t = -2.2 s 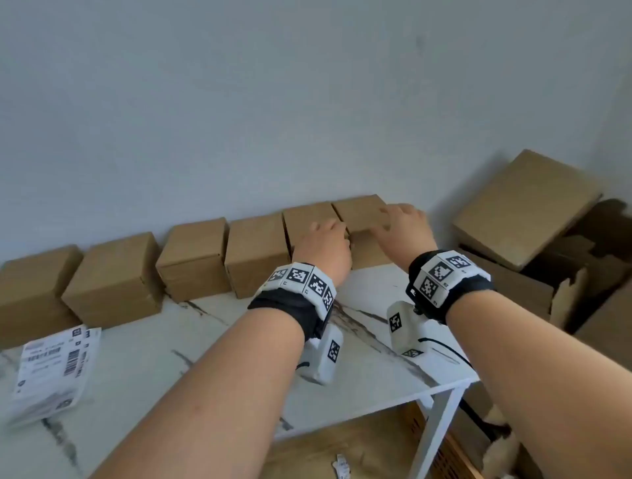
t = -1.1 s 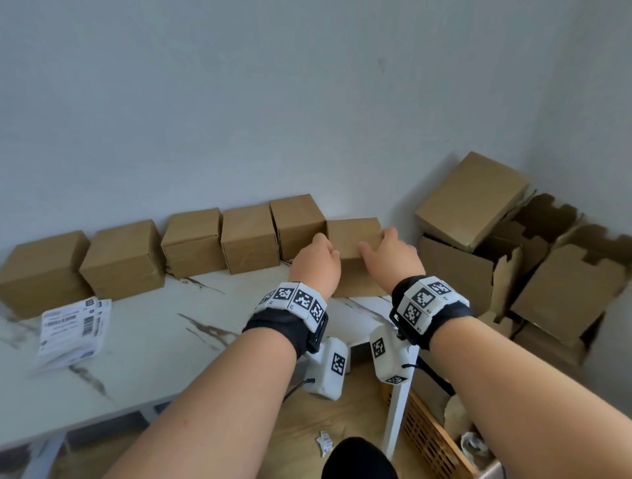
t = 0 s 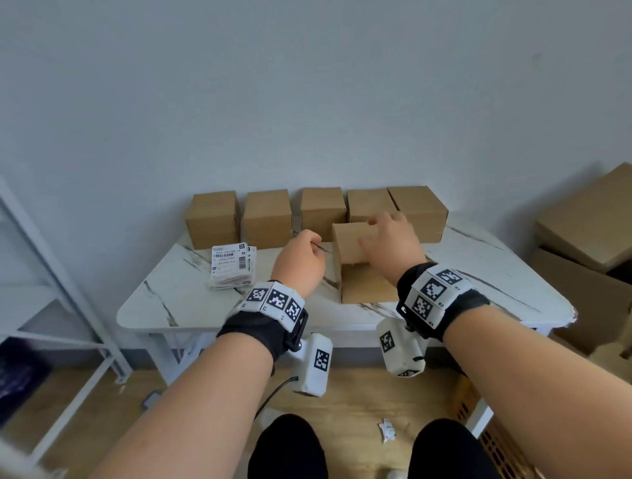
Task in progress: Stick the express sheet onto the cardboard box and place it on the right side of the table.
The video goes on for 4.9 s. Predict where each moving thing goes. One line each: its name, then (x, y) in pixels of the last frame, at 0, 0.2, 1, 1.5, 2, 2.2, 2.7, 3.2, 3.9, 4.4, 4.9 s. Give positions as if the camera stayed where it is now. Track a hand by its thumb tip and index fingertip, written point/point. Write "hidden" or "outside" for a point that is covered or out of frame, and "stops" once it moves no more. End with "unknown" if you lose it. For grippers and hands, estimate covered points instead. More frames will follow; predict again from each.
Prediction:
brown cardboard box: (360, 262) (375, 274) stops
printed express label: (230, 265) (230, 265) (233, 263) (233, 268) (237, 253) (239, 237) (298, 207) (365, 229) (372, 239) stops
left hand: (318, 247)/(320, 235) (265, 259)/(280, 241) (217, 294)/(232, 278) (217, 288)/(229, 278) (223, 284)/(229, 274) (221, 268)/(224, 249) (283, 228)/(285, 213) (349, 246)/(351, 229) (384, 259)/(388, 258) (382, 260)/(386, 265) (388, 259)/(385, 263)
right hand: (366, 236)/(372, 220) (325, 228)/(325, 220) (250, 270)/(258, 278) (240, 286)/(253, 283) (259, 270)/(258, 276) (263, 258)/(264, 266) (319, 225)/(320, 234) (382, 254)/(381, 263) (396, 272)/(392, 275) stops

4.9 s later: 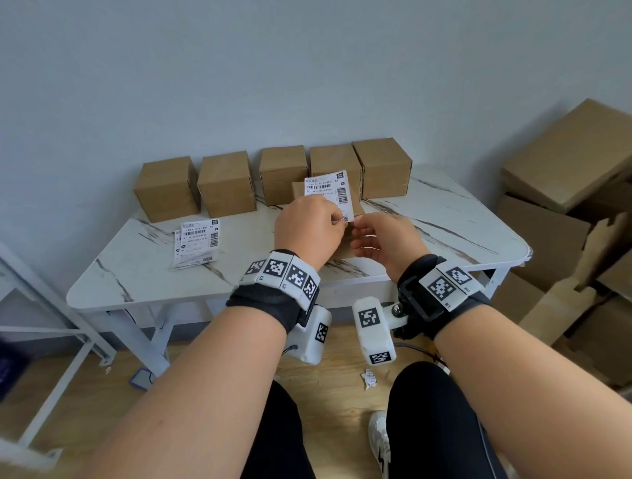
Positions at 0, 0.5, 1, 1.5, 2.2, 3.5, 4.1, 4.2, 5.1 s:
printed express label: (330, 198) (329, 198) (329, 198) (329, 197) (328, 196) (328, 181) (351, 174) (354, 175) (340, 172)
white backing paper: hidden hidden hidden hidden hidden hidden (387, 183) (395, 187) (396, 223)
left hand: (343, 212)/(341, 218) (345, 212)/(338, 222) (344, 210)/(336, 223) (332, 211)/(335, 225) (330, 211)/(329, 231) (329, 198)/(334, 202) (315, 163)/(319, 168) (316, 162)/(320, 165) (306, 155)/(309, 161)
right hand: (355, 224)/(351, 225) (355, 221)/(351, 222) (354, 219)/(349, 223) (353, 221)/(352, 225) (349, 217)/(347, 222) (362, 211)/(357, 216) (412, 201)/(405, 203) (422, 207)/(415, 208) (408, 204)/(414, 211)

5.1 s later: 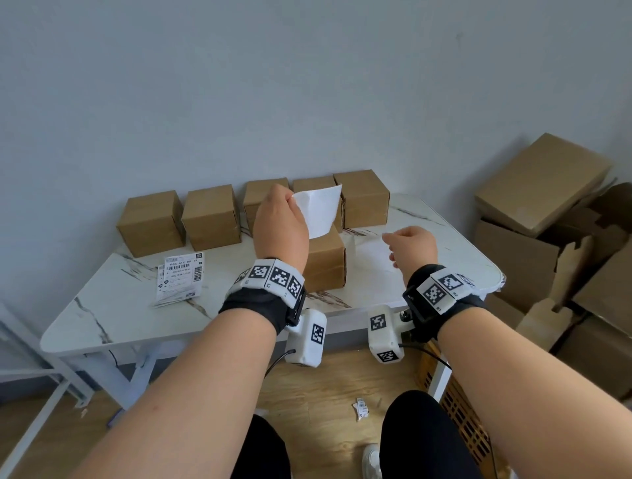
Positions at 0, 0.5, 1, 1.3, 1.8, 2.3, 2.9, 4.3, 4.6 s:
printed express label: (318, 209) (329, 208) (331, 173) (319, 176) (306, 194) (304, 213) (305, 215) (306, 227) (304, 228)
white backing paper: (374, 255) (360, 255) (360, 255) (360, 255) (360, 255) hidden hidden hidden hidden
left hand: (286, 195)/(289, 199) (308, 187)/(307, 193) (316, 207)/(314, 204) (281, 194)/(283, 196) (289, 222)/(291, 220) (290, 236)/(295, 235) (291, 238)/(295, 236) (286, 240)/(303, 236) (288, 243)/(309, 236)
right hand: (386, 236)/(391, 243) (341, 172)/(342, 200) (343, 194)/(338, 199) (339, 201)/(334, 202) (325, 217)/(327, 204) (327, 228)/(331, 207) (328, 233)/(330, 214) (336, 236)/(321, 234) (324, 231)/(310, 229)

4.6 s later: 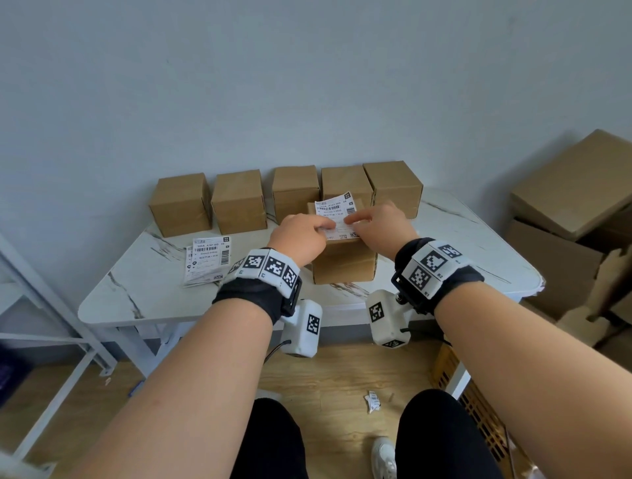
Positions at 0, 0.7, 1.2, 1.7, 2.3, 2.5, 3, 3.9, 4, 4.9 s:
brown cardboard box: (344, 246) (344, 246) (344, 246) (344, 246) (344, 246) (344, 246) (342, 244) (367, 211) (387, 193) (443, 195)
printed express label: (337, 217) (340, 223) (338, 223) (339, 223) (341, 220) (341, 220) (337, 218) (366, 190) (389, 174) (451, 174)
left hand: (320, 231)/(341, 226) (326, 209)/(338, 213) (319, 218)/(323, 198) (328, 211)/(324, 200) (327, 211)/(324, 200) (326, 212)/(321, 205) (329, 229)/(315, 211) (351, 201)/(343, 214) (372, 187)/(371, 195) (430, 195)/(431, 194)
right hand: (357, 222)/(341, 219) (354, 214)/(337, 203) (355, 218)/(332, 197) (355, 218)/(350, 202) (360, 219)/(358, 232) (359, 222)/(359, 237) (341, 229)/(348, 234) (392, 205)/(397, 211) (421, 190)/(424, 198) (473, 192)/(479, 190)

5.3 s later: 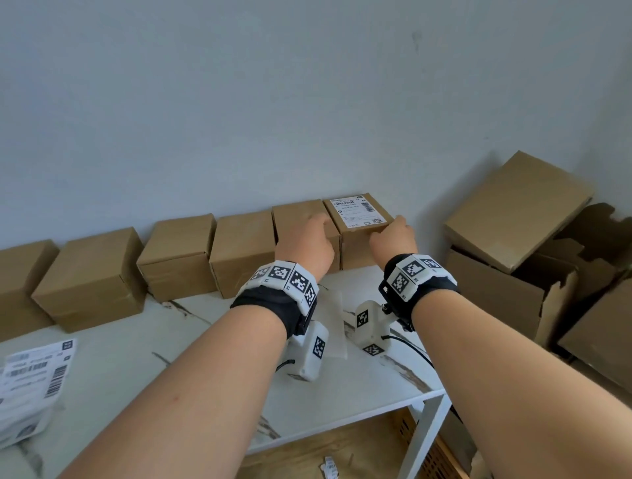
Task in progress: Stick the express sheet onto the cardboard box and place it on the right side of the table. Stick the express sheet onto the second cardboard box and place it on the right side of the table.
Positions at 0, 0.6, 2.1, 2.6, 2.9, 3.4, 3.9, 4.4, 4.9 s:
brown cardboard box: (301, 225) (306, 233) (280, 273) (203, 339) (199, 348) (221, 353) stops
printed express label: (33, 387) (33, 387) (33, 387) (33, 387) (33, 387) (33, 387) (18, 394) (25, 389) outside
left hand: (316, 233)/(328, 216) (300, 265)/(299, 233) (241, 275)/(255, 252) (141, 350)/(148, 310) (134, 359)/(142, 324) outside outside outside outside
right hand: (381, 236)/(392, 223) (349, 224)/(350, 210) (311, 248)/(331, 250) (221, 320)/(244, 309) (207, 330)/(233, 319) (77, 339)/(83, 323) (40, 394)/(56, 410) (37, 417)/(56, 414) (33, 375)/(16, 382)

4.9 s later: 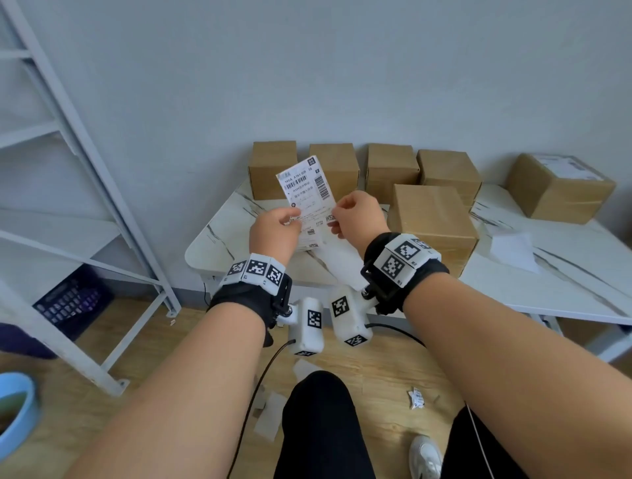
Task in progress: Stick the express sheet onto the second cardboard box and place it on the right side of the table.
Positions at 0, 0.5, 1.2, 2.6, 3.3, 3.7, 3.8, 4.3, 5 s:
printed express label: (307, 191) (389, 170) (472, 209) (470, 209) (470, 207) (469, 206) (468, 205) (470, 207) (511, 191)
left hand: (296, 220)/(299, 207) (366, 192)/(367, 176) (456, 209)/(453, 200) (467, 219)/(464, 231) (482, 226)/(465, 229) (466, 212)/(466, 210) (465, 211)/(462, 212) (461, 210)/(459, 218) (454, 176)/(454, 177)
right hand: (340, 208)/(335, 208) (415, 187)/(410, 200) (480, 227)/(478, 235) (485, 244)/(473, 237) (482, 239)/(481, 238) (485, 242)/(477, 236) (486, 233)/(478, 233) (481, 226)/(477, 226) (546, 225)/(544, 228)

